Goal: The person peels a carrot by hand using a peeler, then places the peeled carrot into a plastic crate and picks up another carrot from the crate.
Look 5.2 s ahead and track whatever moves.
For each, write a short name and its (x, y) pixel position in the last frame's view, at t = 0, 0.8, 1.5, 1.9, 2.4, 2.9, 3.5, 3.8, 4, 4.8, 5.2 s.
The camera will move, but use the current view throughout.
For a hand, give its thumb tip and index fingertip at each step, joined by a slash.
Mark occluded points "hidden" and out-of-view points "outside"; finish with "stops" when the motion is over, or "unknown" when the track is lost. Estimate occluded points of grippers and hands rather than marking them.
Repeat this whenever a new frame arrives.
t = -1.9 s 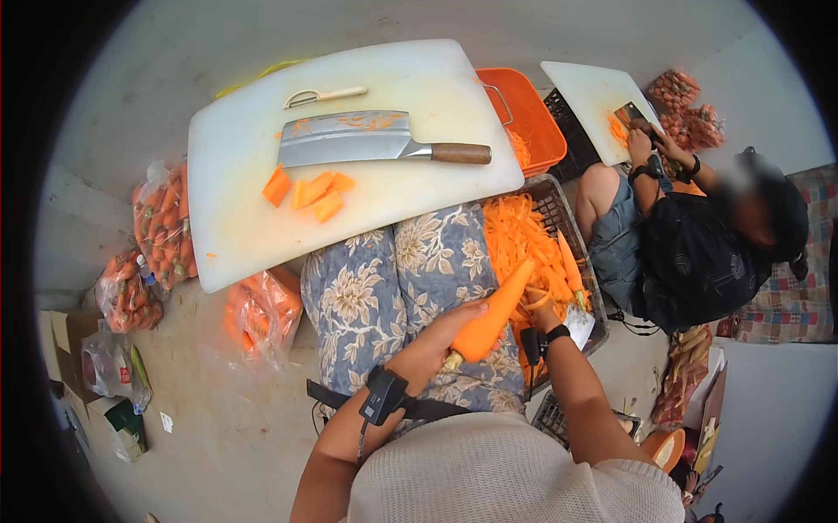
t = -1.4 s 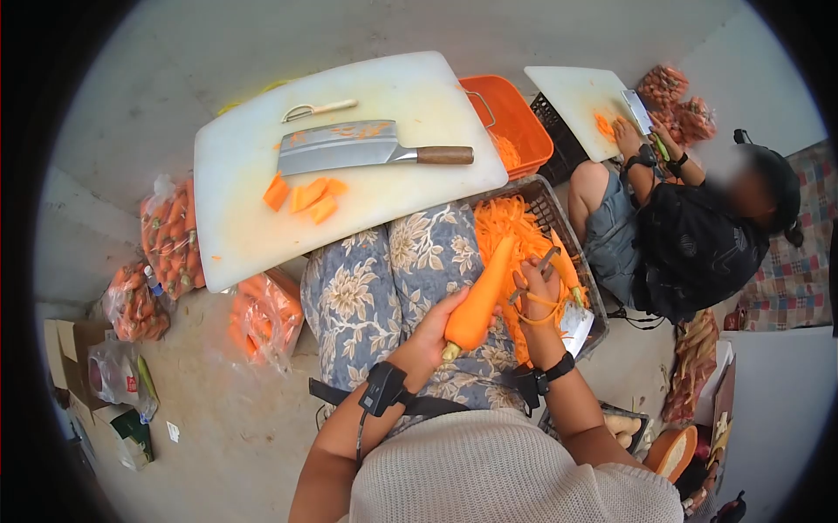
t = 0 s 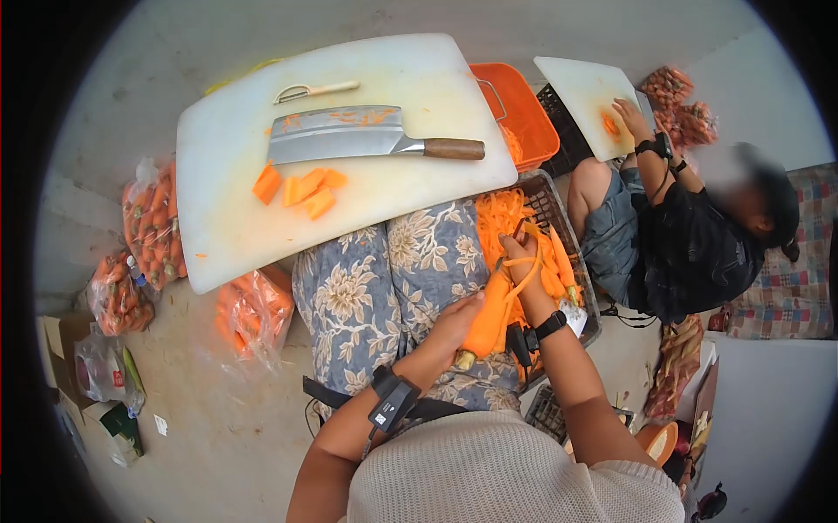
dark metal peeler: (512, 246) (526, 283) (501, 282) (523, 243) (521, 233) (523, 254) (527, 289) (506, 282) (506, 276) (520, 244) (520, 239)
left hand: (481, 296)/(494, 300) (460, 286)/(491, 297) (473, 290)/(491, 294) (479, 293)/(492, 303) (480, 292)/(494, 305) (475, 295)/(491, 307) (471, 296)/(490, 301) (474, 296)/(490, 296) (474, 295)/(489, 296) (483, 297)/(494, 305) (482, 295)/(495, 307)
right hand: (504, 236)/(511, 245) (527, 263)/(533, 267) (487, 283)/(501, 276) (512, 241)/(523, 245) (509, 228)/(518, 237) (512, 256)/(513, 258) (503, 294)/(520, 273) (488, 289)/(509, 271) (488, 277)/(509, 268) (505, 239)/(513, 250) (507, 234)/(508, 243)

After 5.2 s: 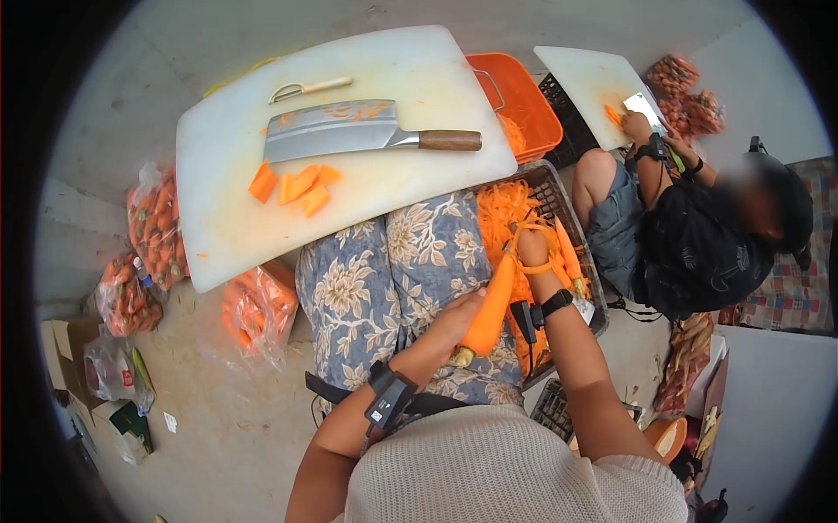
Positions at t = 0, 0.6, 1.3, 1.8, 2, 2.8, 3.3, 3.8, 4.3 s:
dark metal peeler: (522, 231) (537, 281) (498, 276) (511, 251) (508, 241) (511, 242) (523, 275) (505, 284) (493, 270)
left hand: (481, 289)/(495, 301) (465, 284)/(491, 297) (468, 285)/(488, 288) (472, 287)/(493, 303) (472, 284)/(492, 302) (480, 288)/(496, 304) (471, 290)/(492, 304) (468, 288)/(489, 293) (470, 282)/(491, 289)
right hand: (510, 226)/(510, 235) (526, 269)/(527, 276) (473, 287)/(502, 263) (493, 250)/(508, 247) (490, 239)/(506, 239) (506, 223)/(505, 231) (517, 263)/(516, 265) (481, 293)/(506, 273) (472, 278)/(496, 260)

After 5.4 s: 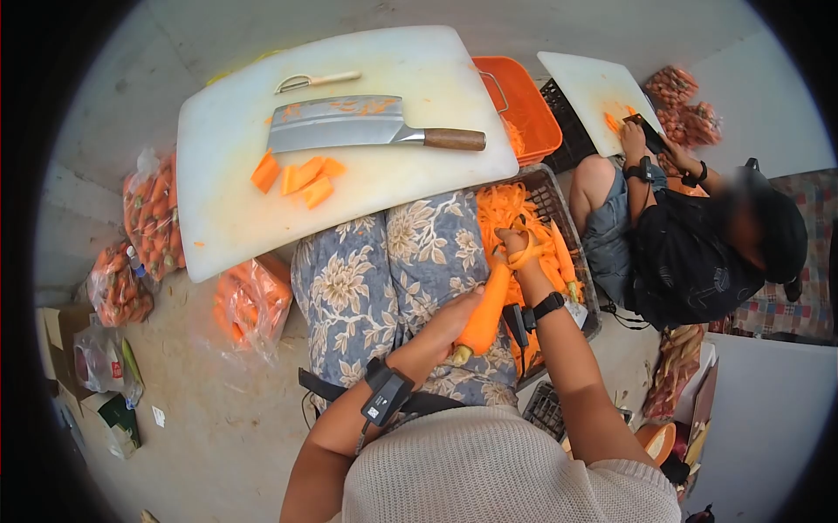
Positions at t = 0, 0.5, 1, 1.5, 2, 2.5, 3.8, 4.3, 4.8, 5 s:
dark metal peeler: (508, 238) (503, 248) (501, 262) (498, 280) (517, 244) (517, 237) (497, 279) (508, 246) (516, 239) (508, 241)
right hand: (497, 228)/(500, 232) (494, 234)/(493, 239) (514, 281)/(513, 283) (478, 289)/(503, 270) (509, 237)/(520, 240) (503, 230)/(507, 241) (477, 286)/(498, 274) (493, 244)/(503, 248) (505, 230)/(510, 237) (497, 236)/(501, 241)

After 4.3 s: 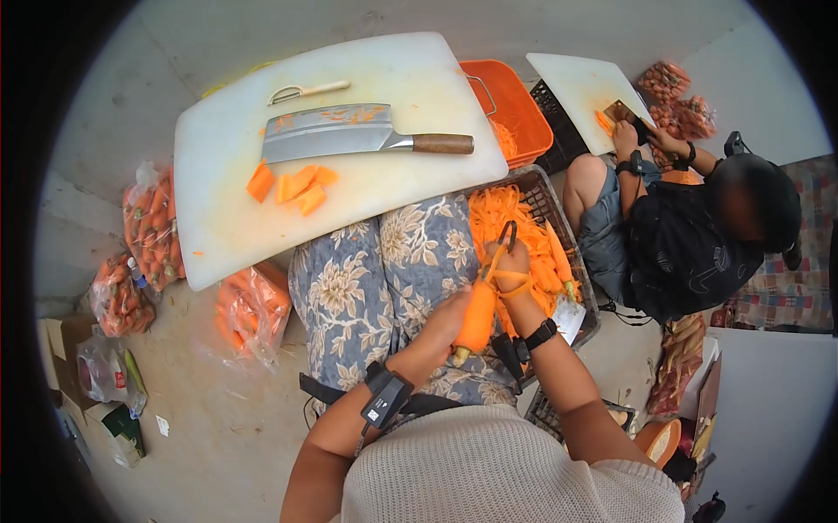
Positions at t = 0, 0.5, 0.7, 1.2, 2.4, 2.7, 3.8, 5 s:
dark metal peeler: (501, 247) (509, 239) (501, 242) (505, 283) (501, 250) (501, 245) (539, 278) (509, 243)
right hand: (486, 245)/(496, 249) (497, 232)/(502, 238) (490, 238)/(494, 243) (502, 276)/(503, 278) (485, 249)/(501, 247) (489, 242)/(502, 246) (520, 277)/(534, 275) (496, 240)/(508, 244)

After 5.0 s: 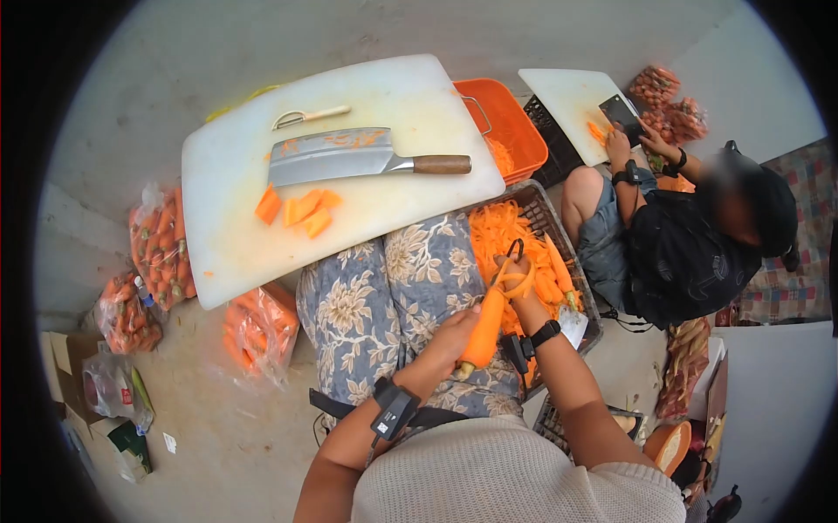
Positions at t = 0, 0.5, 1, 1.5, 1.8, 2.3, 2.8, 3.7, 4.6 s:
dark metal peeler: (509, 258) (506, 258) (518, 271) (531, 287) (500, 294) (507, 263) (509, 252) (515, 291) (500, 259)
right hand: (497, 255)/(508, 258) (497, 251)/(494, 256) (512, 268)/(509, 273) (515, 286)/(523, 281) (479, 301)/(502, 289) (490, 266)/(505, 263) (498, 250)/(501, 260) (497, 298)/(508, 289) (484, 258)/(497, 261)

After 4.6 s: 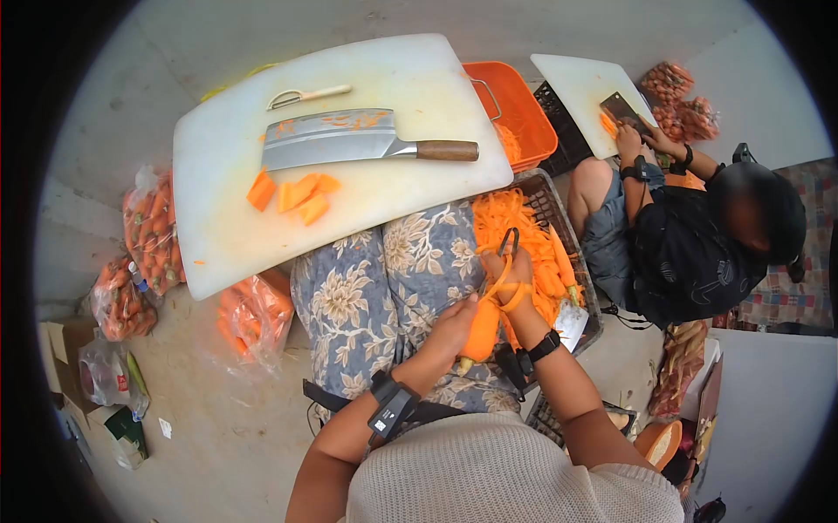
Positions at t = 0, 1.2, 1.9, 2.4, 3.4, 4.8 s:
dark metal peeler: (504, 252) hidden (494, 292) (511, 253) (526, 244) (507, 253)
right hand: (488, 251)/(501, 254) (510, 270)/(506, 271) (476, 300)/(497, 280) (498, 254)/(510, 256) (505, 244)/(506, 250) (494, 252)/(505, 257)

